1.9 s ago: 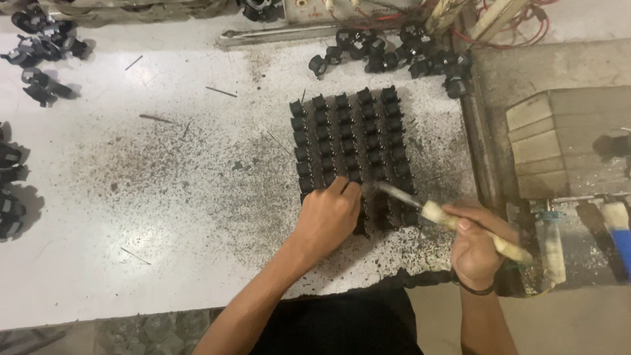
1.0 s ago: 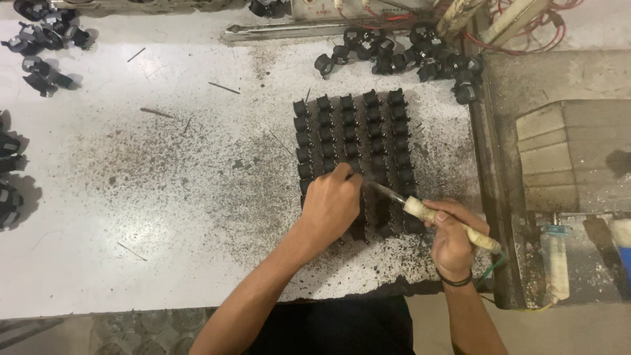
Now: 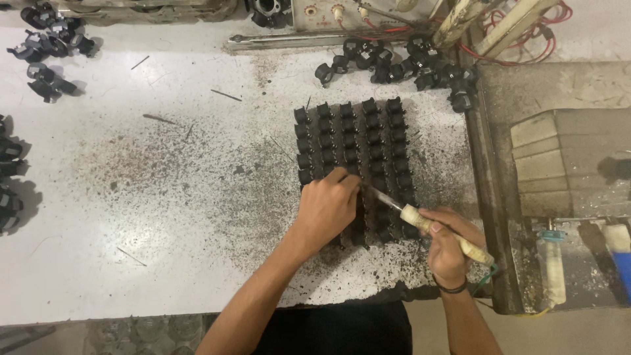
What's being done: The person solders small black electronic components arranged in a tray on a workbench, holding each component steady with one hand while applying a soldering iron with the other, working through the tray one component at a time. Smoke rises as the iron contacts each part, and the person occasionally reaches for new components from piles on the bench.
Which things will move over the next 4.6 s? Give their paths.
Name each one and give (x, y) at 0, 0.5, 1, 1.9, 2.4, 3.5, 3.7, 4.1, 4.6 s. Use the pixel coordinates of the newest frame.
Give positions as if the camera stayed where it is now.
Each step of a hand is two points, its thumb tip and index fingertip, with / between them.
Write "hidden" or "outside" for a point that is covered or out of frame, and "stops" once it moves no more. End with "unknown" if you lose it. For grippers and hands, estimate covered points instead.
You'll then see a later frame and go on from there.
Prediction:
cream-handled soldering iron with green cord: (422, 221) (425, 205) (421, 204) (422, 201) (430, 186) (417, 184) (417, 184) (422, 183) (442, 176)
thin solder wire: hidden (366, 137) (359, 169) hidden hidden hidden hidden hidden hidden
left hand: (350, 190)/(354, 184) (339, 151)/(354, 147) (348, 175)/(352, 174) (349, 176)/(355, 172) (347, 161)/(356, 161) (347, 158)/(351, 154) (349, 160)/(352, 157) (349, 157)/(354, 154) (356, 147)/(350, 147)
right hand: (437, 225)/(428, 212) (440, 210)/(433, 199) (435, 206)/(425, 196) (437, 203)/(430, 193) (447, 187)/(438, 178) (432, 182)/(423, 174) (431, 184)/(422, 176) (432, 183)/(425, 174) (455, 174)/(447, 166)

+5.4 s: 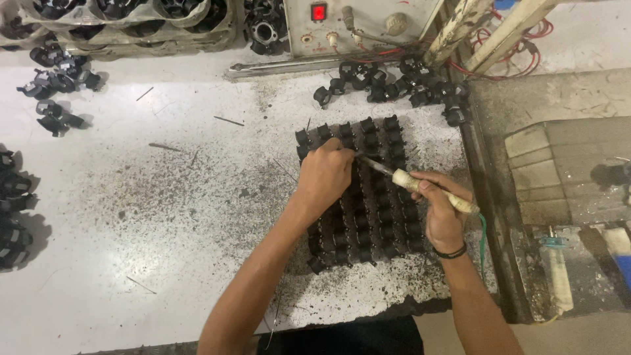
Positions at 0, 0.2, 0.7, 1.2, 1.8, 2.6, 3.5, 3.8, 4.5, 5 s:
cream-handled soldering iron with green cord: (412, 183) (413, 183) (417, 182) (412, 181) (409, 167) (411, 167) (408, 167) (414, 151) (405, 153) (406, 154)
thin solder wire: (356, 154) (356, 154) (355, 153) (355, 151) (351, 136) (354, 143) (353, 137) (389, 71) (349, 129) hidden
left hand: (347, 157)/(352, 157) (347, 159)/(348, 160) (347, 159)/(350, 159) (350, 156)/(349, 155) (340, 142)/(350, 134) (348, 150)/(348, 151) (348, 144)/(347, 142) (355, 99)/(360, 93) (341, 133)/(346, 132) (341, 135)/(342, 139)
right hand: (426, 183)/(417, 175) (427, 182)/(418, 173) (427, 179)/(421, 171) (422, 180)/(417, 171) (420, 166)/(413, 157) (425, 165)/(415, 159) (420, 163)/(411, 154) (426, 148)/(418, 140) (416, 152)/(407, 144) (419, 153)/(409, 147)

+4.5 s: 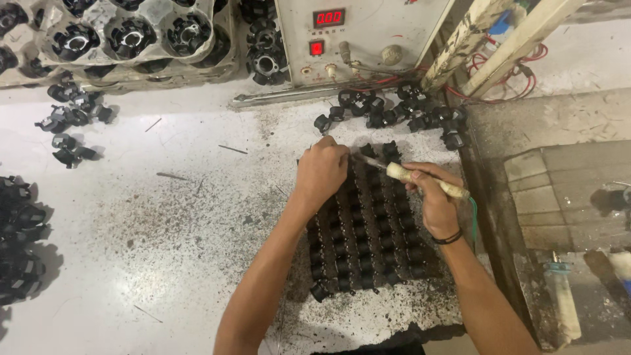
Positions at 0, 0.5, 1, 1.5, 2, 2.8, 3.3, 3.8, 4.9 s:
cream-handled soldering iron with green cord: (406, 176) (407, 176) (406, 174) (408, 172) (404, 168) outside (579, 279) stops
blue-handled soldering iron with yellow cord: (625, 273) (625, 273) (625, 273) (625, 273) (625, 273) (625, 273) (620, 261) outside (432, 176)
thin solder wire: (350, 152) hidden hidden hidden (239, 194) (337, 300) (414, 332) outside (361, 145)
left hand: (343, 156)/(348, 154) (343, 158)/(344, 161) (344, 155)/(346, 156) (344, 149)/(344, 150) (228, 205)/(238, 192) (319, 296)/(322, 294) outside outside (353, 147)/(357, 144)
right hand: (417, 173)/(408, 165) (420, 173)/(410, 168) (418, 173)/(410, 165) (422, 170)/(413, 162) (409, 159)/(401, 153) outside (593, 265)/(606, 263) outside (429, 174)/(425, 165)

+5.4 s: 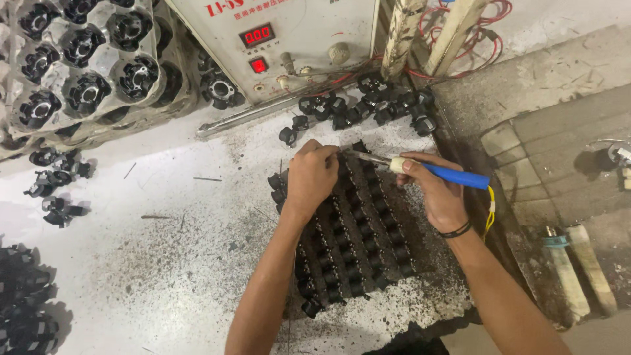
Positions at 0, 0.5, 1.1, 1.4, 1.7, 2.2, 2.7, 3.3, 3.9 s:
blue-handled soldering iron with yellow cord: (409, 168) (410, 170) (408, 169) (408, 166) (428, 165) (412, 178) (415, 174) (413, 174) (422, 169)
left hand: (332, 155)/(337, 150) (338, 153)/(337, 156) (335, 156)/(338, 153) (334, 153)/(335, 152) (330, 150)/(328, 148) (337, 165)/(341, 159) (339, 164)/(340, 164) (340, 163)/(341, 160) (337, 157)/(334, 155)
right hand: (408, 164)/(403, 155) (407, 167)/(402, 158) (405, 168)/(400, 156) (405, 167)/(401, 154) (428, 163)/(421, 152) (412, 174)/(406, 164) (414, 171)/(408, 162) (411, 172)/(405, 161) (422, 166)/(417, 156)

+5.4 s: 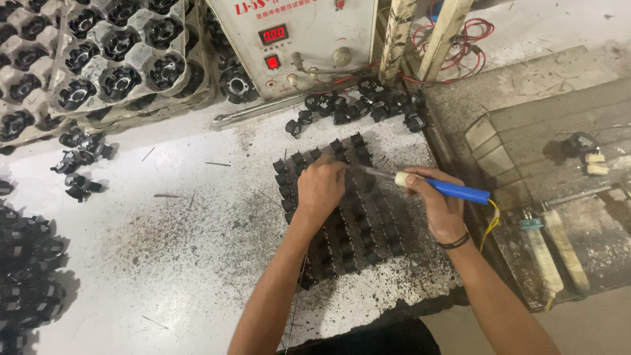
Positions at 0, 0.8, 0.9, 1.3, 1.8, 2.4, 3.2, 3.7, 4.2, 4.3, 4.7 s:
blue-handled soldering iron with yellow cord: (413, 181) (417, 197) (418, 197) (420, 195) (420, 198) (418, 197) (426, 214) (429, 215) (430, 215) (447, 216) (433, 233)
thin solder wire: (347, 166) (349, 176) (350, 177) (354, 177) (353, 179) (353, 177) (357, 193) (356, 195) (355, 190) (345, 193) (361, 205)
left hand: (342, 169)/(343, 167) (341, 182)/(344, 175) (342, 182)/(346, 177) (349, 182)/(348, 182) (347, 184)/(349, 182) (349, 180)/(347, 177) (351, 199)/(353, 194) (350, 201)/(354, 198) (351, 193)/(350, 190) (344, 198)/(340, 193) (355, 214)/(358, 207)
right hand: (412, 179)/(407, 169) (416, 196)/(411, 187) (418, 195)/(413, 185) (419, 191)/(413, 184) (420, 193)/(414, 185) (419, 195)/(412, 186) (425, 212)/(420, 202) (429, 212)/(423, 202) (430, 211)/(424, 201) (448, 212)/(442, 202) (433, 229)/(428, 219)

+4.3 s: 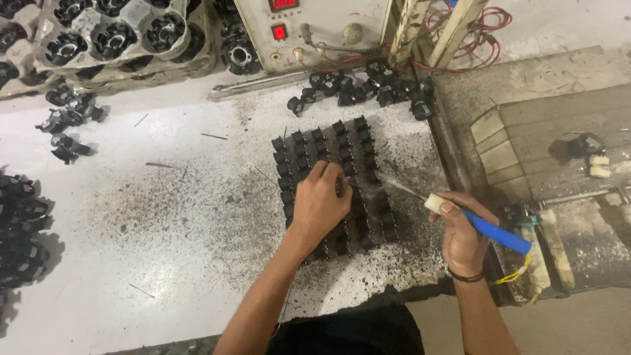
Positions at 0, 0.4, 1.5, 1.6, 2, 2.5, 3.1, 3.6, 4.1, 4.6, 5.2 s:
blue-handled soldering iron with yellow cord: (444, 208) (428, 224) (430, 223) (432, 219) (433, 227) (441, 243) (440, 235) (442, 240) (445, 235) (446, 236) (445, 264)
thin solder wire: (344, 177) (359, 191) hidden hidden hidden hidden hidden hidden hidden hidden hidden
left hand: (343, 182)/(339, 177) (352, 199)/(356, 192) (353, 195)/(355, 190) (354, 194)/(356, 189) (350, 207)/(354, 196) (354, 215)/(358, 206) (358, 219)/(363, 209) (355, 217)/(360, 211) (359, 212)/(361, 206) (358, 210)/(357, 209) (361, 231)/(365, 224)
right hand: (445, 204)/(441, 194) (428, 221)/(425, 210) (429, 220)/(425, 209) (434, 216)/(427, 206) (432, 229)/(429, 217) (441, 240)/(438, 228) (444, 232)/(438, 222) (445, 237)/(440, 224) (446, 232)/(441, 220) (451, 236)/(445, 222) (447, 261)/(442, 249)

